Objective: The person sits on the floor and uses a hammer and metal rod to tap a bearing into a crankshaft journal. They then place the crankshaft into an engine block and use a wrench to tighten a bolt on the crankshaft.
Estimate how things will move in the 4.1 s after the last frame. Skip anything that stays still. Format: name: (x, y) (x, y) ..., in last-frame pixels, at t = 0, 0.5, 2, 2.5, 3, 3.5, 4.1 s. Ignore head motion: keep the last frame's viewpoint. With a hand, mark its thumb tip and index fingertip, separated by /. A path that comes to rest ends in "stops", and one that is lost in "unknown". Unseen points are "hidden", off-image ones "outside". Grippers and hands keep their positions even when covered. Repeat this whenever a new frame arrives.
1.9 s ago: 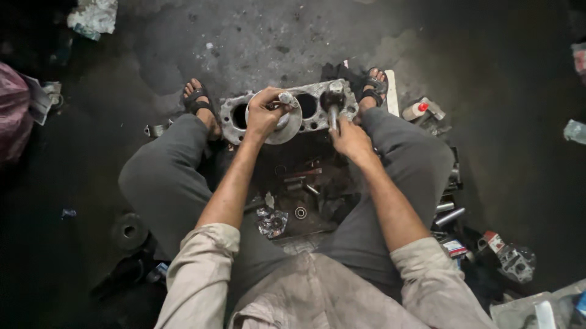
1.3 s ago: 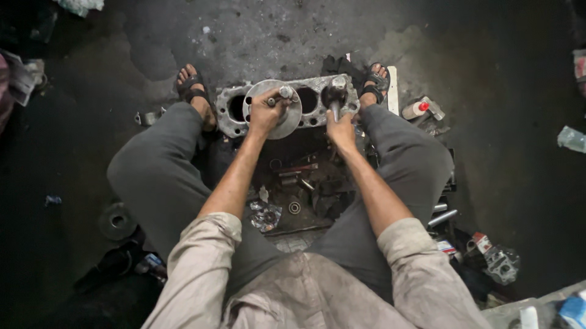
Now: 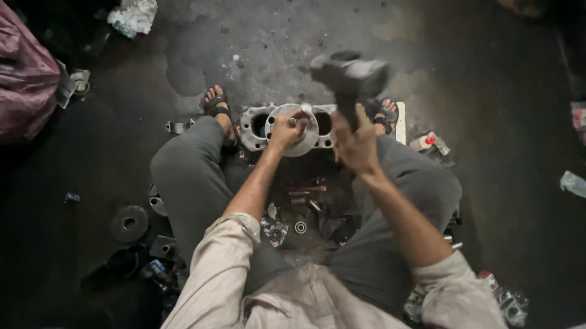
hammer with wooden handle: (349, 96) (353, 133) (349, 138) stops
steel punch rod: (304, 111) (258, 67) (233, 67) (295, 118) (495, 202) hidden hidden
crankshaft with connecting rod: (294, 126) (294, 126) (294, 126) (293, 129) (291, 132) (281, 130) (278, 128)
left hand: (308, 118)/(312, 115) (266, 71)/(271, 62) (241, 78)/(245, 68) (299, 117)/(298, 111) (276, 148)/(291, 111) (280, 143)/(273, 108) (282, 153)/(268, 106)
right hand: (338, 123)/(340, 124) (346, 134)/(350, 142) (266, 144)/(272, 150) (315, 128)/(300, 132) (493, 197)/(481, 200) (391, 237)/(387, 231) (402, 196)/(422, 198)

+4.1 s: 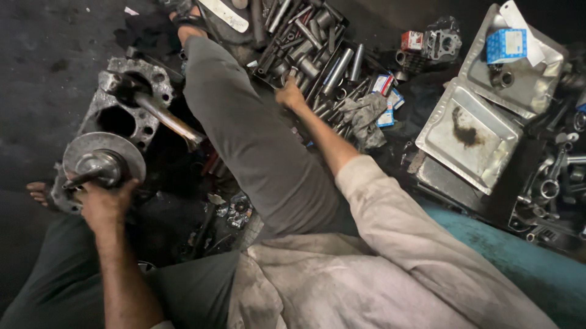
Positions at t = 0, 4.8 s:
right hand: (267, 78)/(283, 57) (315, 140)/(302, 129)

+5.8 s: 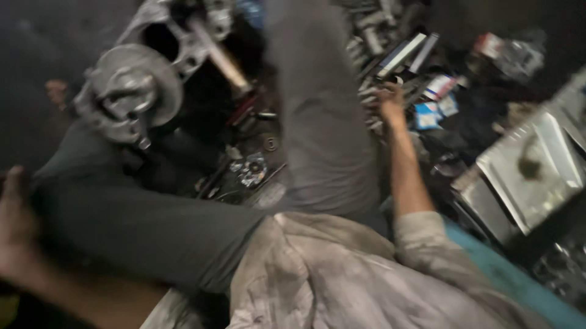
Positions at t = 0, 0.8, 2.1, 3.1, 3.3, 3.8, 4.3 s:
steel punch rod: hidden hidden (229, 125) (139, 5) (124, 24) (101, 23) (105, 44)
crankshaft with connecting rod: (128, 91) (128, 91) (143, 74) (153, 37) (139, 40) (134, 46) (148, 42)
left hand: (27, 182)/(16, 187) (59, 196)/(35, 203) (167, 98)/(149, 63) (173, 69)/(119, 18) (168, 62)/(120, 14) (158, 64)/(116, 11) (118, 33)/(118, 18)
right hand: (374, 79)/(380, 68) (241, 153)/(246, 143) (236, 125)/(234, 116) (130, 20)/outside (124, 40)/(107, 13) (112, 45)/(64, 1) (147, 59)/(128, 17)

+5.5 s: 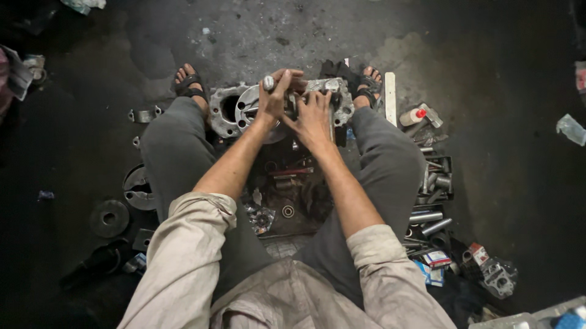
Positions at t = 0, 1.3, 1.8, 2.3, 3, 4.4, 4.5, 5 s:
hammer with wooden handle: (332, 108) (338, 114) (468, 55) (311, 103) (331, 100) stops
steel punch rod: (269, 85) (291, 92) (294, 93) (292, 95) (288, 99) (272, 90) (268, 75) (281, 86)
left hand: (289, 72)/(301, 74) (304, 90)/(303, 98) (303, 93)/(297, 95) (301, 94)/(297, 98) (299, 97)/(305, 82) (276, 96)/(277, 94) (278, 79)/(284, 74) (293, 80)/(294, 52)
right hand: (282, 118)/(298, 96) (327, 126)/(335, 125) (555, 94)/(488, 52) (314, 124)/(312, 131) (313, 120)/(310, 100) (306, 111)/(303, 101) stops

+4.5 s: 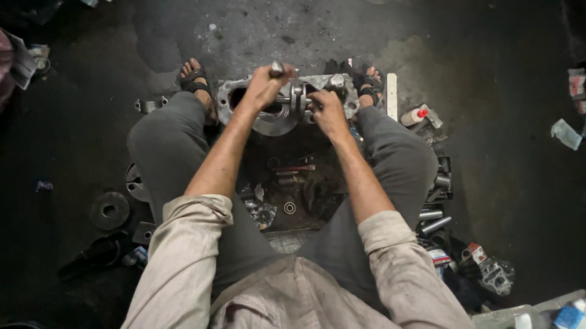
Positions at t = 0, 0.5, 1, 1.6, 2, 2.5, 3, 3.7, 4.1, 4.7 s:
hammer with wooden handle: (337, 93) (337, 93) (336, 103) (419, 70) (382, 77) (356, 82) (335, 103) stops
steel punch rod: (276, 70) (289, 80) (294, 89) (301, 86) (304, 86) (302, 93) (299, 70) (259, 157) hidden hidden
crankshaft with connecting rod: (298, 100) (299, 102) (296, 100) (296, 100) (296, 100) (296, 100) (299, 100) (275, 109) (258, 102) (293, 107)
left hand: (285, 74)/(291, 70) (301, 74)/(303, 48) (305, 88)/(313, 84) (308, 88)/(311, 91) (311, 86)/(311, 89) (311, 92)/(312, 94) (309, 76)/(314, 82) (256, 172)/(253, 170) (335, 209)/(332, 201) (260, 138)/(267, 96)
right hand: (311, 107)/(309, 97) (313, 106)/(311, 96) (327, 120)/(345, 104) (390, 88)/(415, 72) (441, 37)/(448, 22) (342, 99)/(352, 94) (319, 108)/(322, 94) (279, 108)/(282, 121) (272, 106)/(275, 129) (303, 126)/(302, 133)

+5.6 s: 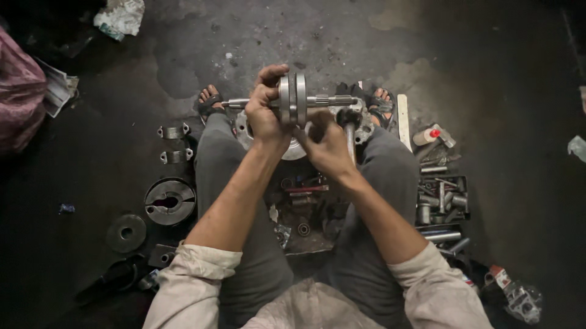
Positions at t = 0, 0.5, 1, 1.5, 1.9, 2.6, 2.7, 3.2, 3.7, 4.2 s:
crankshaft with connecting rod: (293, 100) (285, 100) (292, 105) (287, 104) (301, 107) (299, 107) (300, 107) (288, 100) (310, 112) (294, 103)
left hand: (275, 93)/(281, 72) (265, 97)/(272, 80) (276, 97)/(279, 77) (272, 95)/(276, 74) (284, 97)/(289, 77) (281, 97)/(286, 78) (285, 98)/(290, 80) (273, 90)/(277, 70) (297, 101)/(302, 82) (279, 94)/(284, 74)
right hand: (300, 132)/(307, 122) (299, 141)/(300, 134) (304, 127)/(308, 126) (311, 132)/(313, 129) (307, 129)/(312, 127) (296, 142)/(304, 136) (302, 132)/(308, 128) (314, 143)/(319, 140) (314, 121)/(314, 109) (317, 154)/(310, 142)

